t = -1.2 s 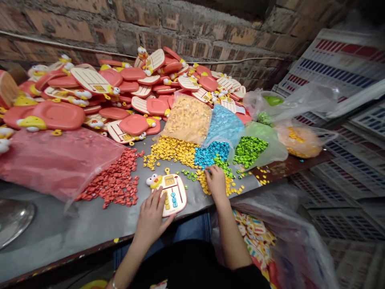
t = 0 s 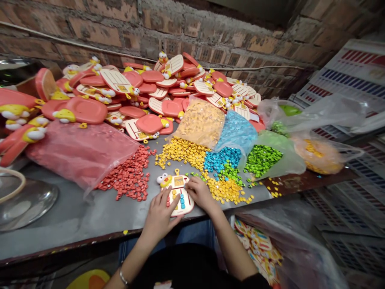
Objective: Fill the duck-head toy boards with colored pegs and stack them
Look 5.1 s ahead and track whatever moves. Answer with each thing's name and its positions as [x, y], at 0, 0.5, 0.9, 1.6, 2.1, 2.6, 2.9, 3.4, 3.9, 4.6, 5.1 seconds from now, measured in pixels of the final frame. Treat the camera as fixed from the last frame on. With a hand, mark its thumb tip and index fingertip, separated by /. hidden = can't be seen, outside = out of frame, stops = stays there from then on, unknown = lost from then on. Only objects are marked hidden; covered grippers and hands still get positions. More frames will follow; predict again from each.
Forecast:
small green peg: hidden hidden [221, 169] [192, 175] [190, 204] stops
small green peg: hidden hidden hidden hidden [184, 173] [185, 182] [189, 199] stops
right hand: [185, 186]/[184, 191] [206, 179]/[202, 180] [219, 171]/[217, 170] [192, 174]/[189, 174] [188, 173]/[185, 173] [185, 182]/[185, 183] [189, 174]/[187, 174] [193, 175]/[192, 174] [183, 182]/[183, 183] [224, 175]/[223, 176] [222, 175]/[220, 176]

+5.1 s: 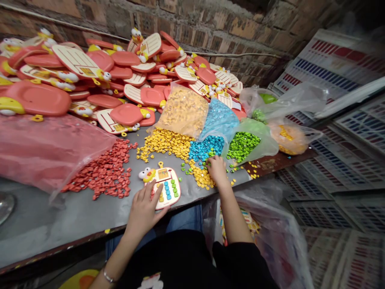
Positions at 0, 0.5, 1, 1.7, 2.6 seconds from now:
right hand: [207, 163]/[206, 164] [211, 165]/[208, 165] [209, 166]/[206, 165] [191, 184]/[188, 183] [168, 170]/[172, 172]

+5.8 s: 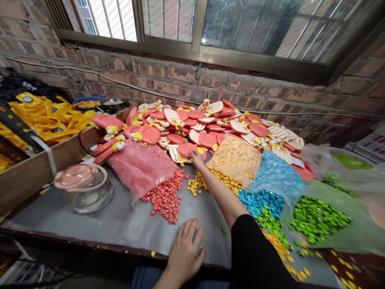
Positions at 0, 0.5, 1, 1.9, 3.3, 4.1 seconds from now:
cream and pink duck-head toy board: [188, 151] [216, 202] [203, 222] [203, 229] [205, 230] [205, 232]
left hand: [203, 244]/[203, 228] [201, 243]/[203, 230] [193, 239]/[192, 220] [205, 253]/[204, 226] [202, 250]/[194, 212] [199, 254]/[196, 213]
right hand: [192, 150]/[192, 151] [221, 213]/[221, 197] [198, 242]/[190, 227] [183, 200]/[181, 200] [213, 216]/[211, 217] [212, 221]/[211, 219]

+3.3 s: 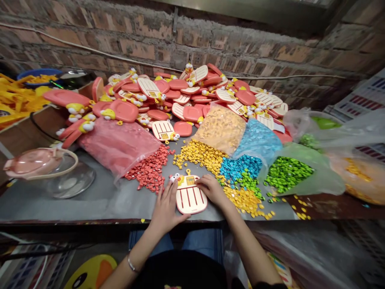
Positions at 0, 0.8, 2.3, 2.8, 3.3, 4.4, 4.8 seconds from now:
left hand: [188, 211]/[178, 182] [186, 215]/[180, 182] [185, 212]/[180, 182] [187, 213]/[184, 187] [188, 215]/[184, 187] [188, 215]/[185, 188] [188, 215]/[185, 195]
right hand: [198, 184]/[195, 185] [196, 188]/[196, 186] [187, 206]/[188, 184] [187, 202]/[184, 190] [168, 175]/[167, 172] [205, 181]/[202, 178] [202, 179]/[199, 175]

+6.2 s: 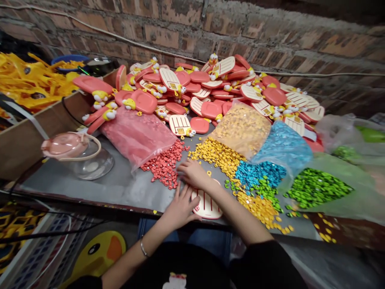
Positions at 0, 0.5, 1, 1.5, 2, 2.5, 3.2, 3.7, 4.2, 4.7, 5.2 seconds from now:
small red peg: hidden [179, 172] [211, 168] [216, 184] [197, 204] stops
right hand: [181, 173]/[179, 173] [183, 174]/[178, 174] [212, 170]/[206, 169] [217, 186]/[212, 184] [207, 190]/[204, 180] [184, 173]/[180, 171] [215, 175]/[213, 172] [216, 182]/[213, 183] [218, 191]/[214, 193] [198, 192]/[194, 182] [200, 164]/[198, 162]

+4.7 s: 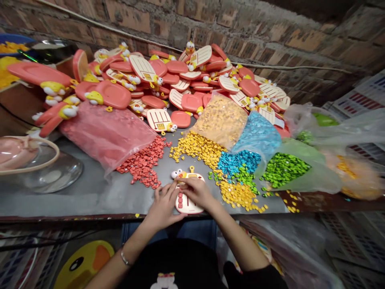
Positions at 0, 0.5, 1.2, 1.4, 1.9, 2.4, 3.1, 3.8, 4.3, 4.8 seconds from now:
small yellow peg: hidden [181, 155] [200, 176] [199, 184] [187, 186] [189, 202] stops
left hand: [184, 211]/[182, 189] [184, 211]/[183, 191] [185, 210]/[186, 189] [184, 210]/[186, 188] [183, 208]/[185, 185] [185, 208]/[187, 190] [184, 207]/[189, 201] [184, 208]/[189, 200] [186, 208]/[190, 193] [186, 208]/[190, 190]
right hand: [181, 188]/[176, 179] [182, 159]/[180, 158] [200, 178]/[198, 182] [200, 184]/[197, 185] [188, 186]/[186, 184] [212, 169]/[210, 167] [213, 169]/[212, 169] [200, 182]/[197, 184] [188, 191]/[187, 186] [197, 174]/[192, 175]

